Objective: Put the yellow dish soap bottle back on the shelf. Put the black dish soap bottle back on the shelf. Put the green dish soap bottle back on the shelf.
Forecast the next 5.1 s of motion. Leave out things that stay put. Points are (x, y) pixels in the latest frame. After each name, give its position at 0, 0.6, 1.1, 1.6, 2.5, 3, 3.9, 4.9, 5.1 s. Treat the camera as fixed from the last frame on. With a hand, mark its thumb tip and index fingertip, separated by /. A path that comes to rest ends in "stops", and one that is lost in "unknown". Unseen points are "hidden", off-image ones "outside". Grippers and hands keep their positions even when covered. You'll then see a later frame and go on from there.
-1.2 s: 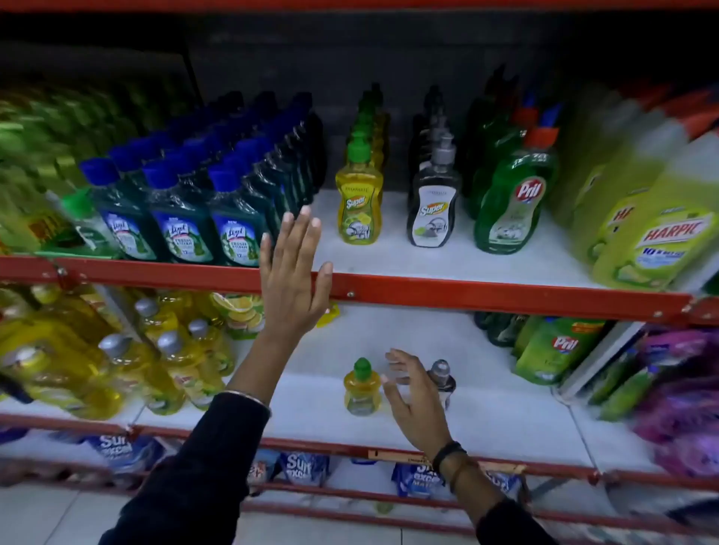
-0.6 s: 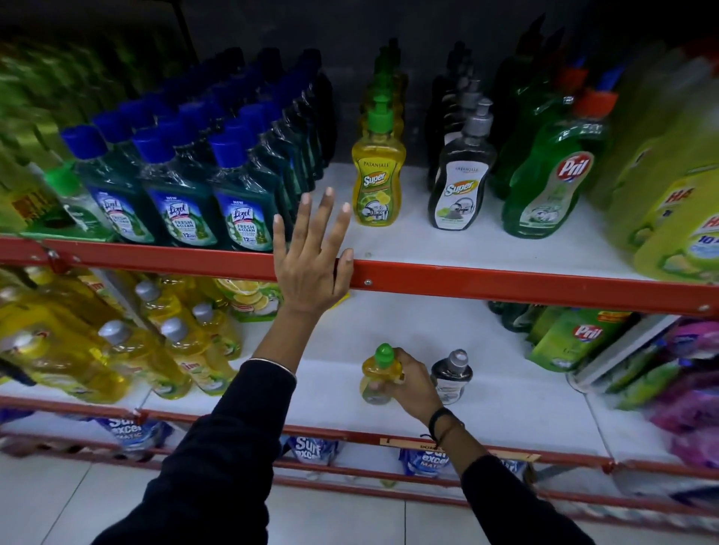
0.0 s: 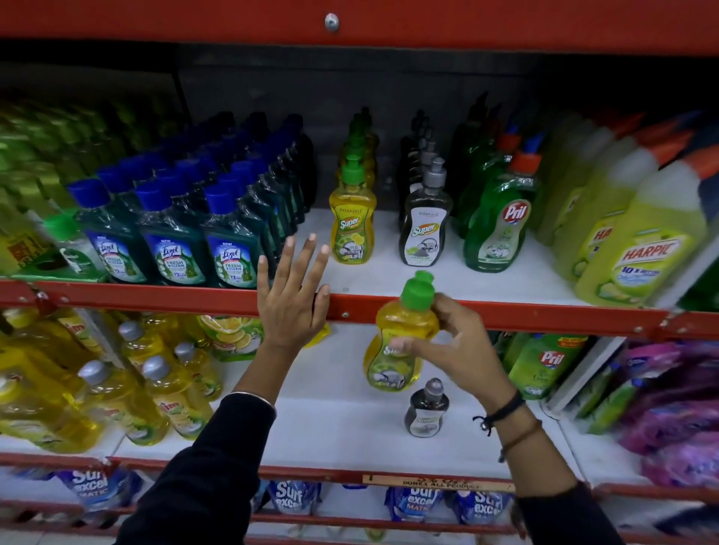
yellow dish soap bottle with green cap: (400, 337) (362, 237) (353, 242) stops
black dish soap bottle with grey cap: (427, 410) (427, 410) (427, 410) (427, 410) (453, 322) (436, 242) stops
left hand: (323, 276)/(318, 237) (324, 275)/(313, 234) (325, 276)/(316, 236) (321, 275)/(315, 236) (321, 275)/(315, 236) (321, 275)/(315, 236) (430, 252)/(417, 203) stops
right hand: (390, 343)/(398, 304) (352, 234)/(369, 208) (365, 244)/(382, 219) (441, 401)/(443, 375) (444, 328)/(455, 294) (432, 236)/(446, 212) (685, 228)/outside outside (685, 234)/outside

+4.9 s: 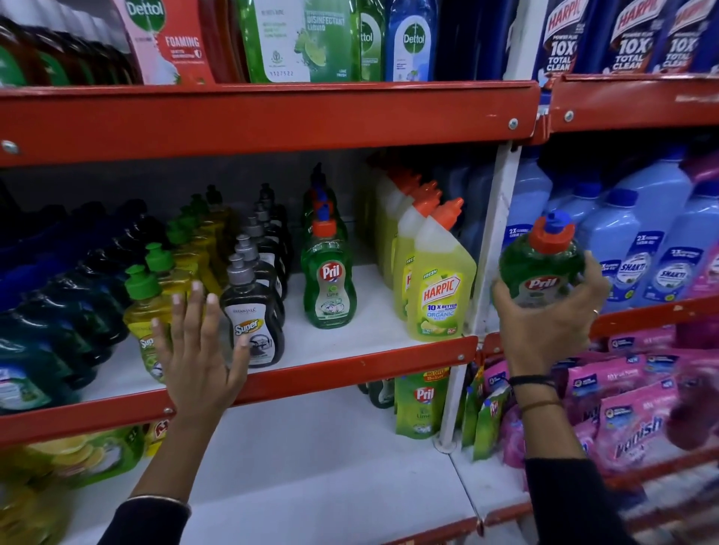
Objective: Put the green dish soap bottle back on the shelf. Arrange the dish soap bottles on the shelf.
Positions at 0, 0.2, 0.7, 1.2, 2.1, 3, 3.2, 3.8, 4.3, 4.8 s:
green Pril dish soap bottle: (540, 273) (470, 277) (336, 293) (326, 301) (331, 301) stops
left hand: (242, 329)/(207, 290) (241, 330)/(206, 289) (244, 330)/(210, 290) (251, 343)/(229, 300) (286, 306)/(296, 273) (170, 324)/(213, 287) (160, 328)/(211, 287) (100, 371)/(139, 322) (36, 353)/(119, 301) (5, 355)/(112, 301)
right hand: (500, 269)/(586, 252) (425, 280)/(508, 250) (302, 294)/(368, 265) (348, 282)/(369, 279) (399, 289)/(354, 287) (285, 312)/(265, 294) (288, 311)/(265, 297) (240, 365)/(235, 340) (164, 327)/(178, 311) (170, 314)/(176, 314)

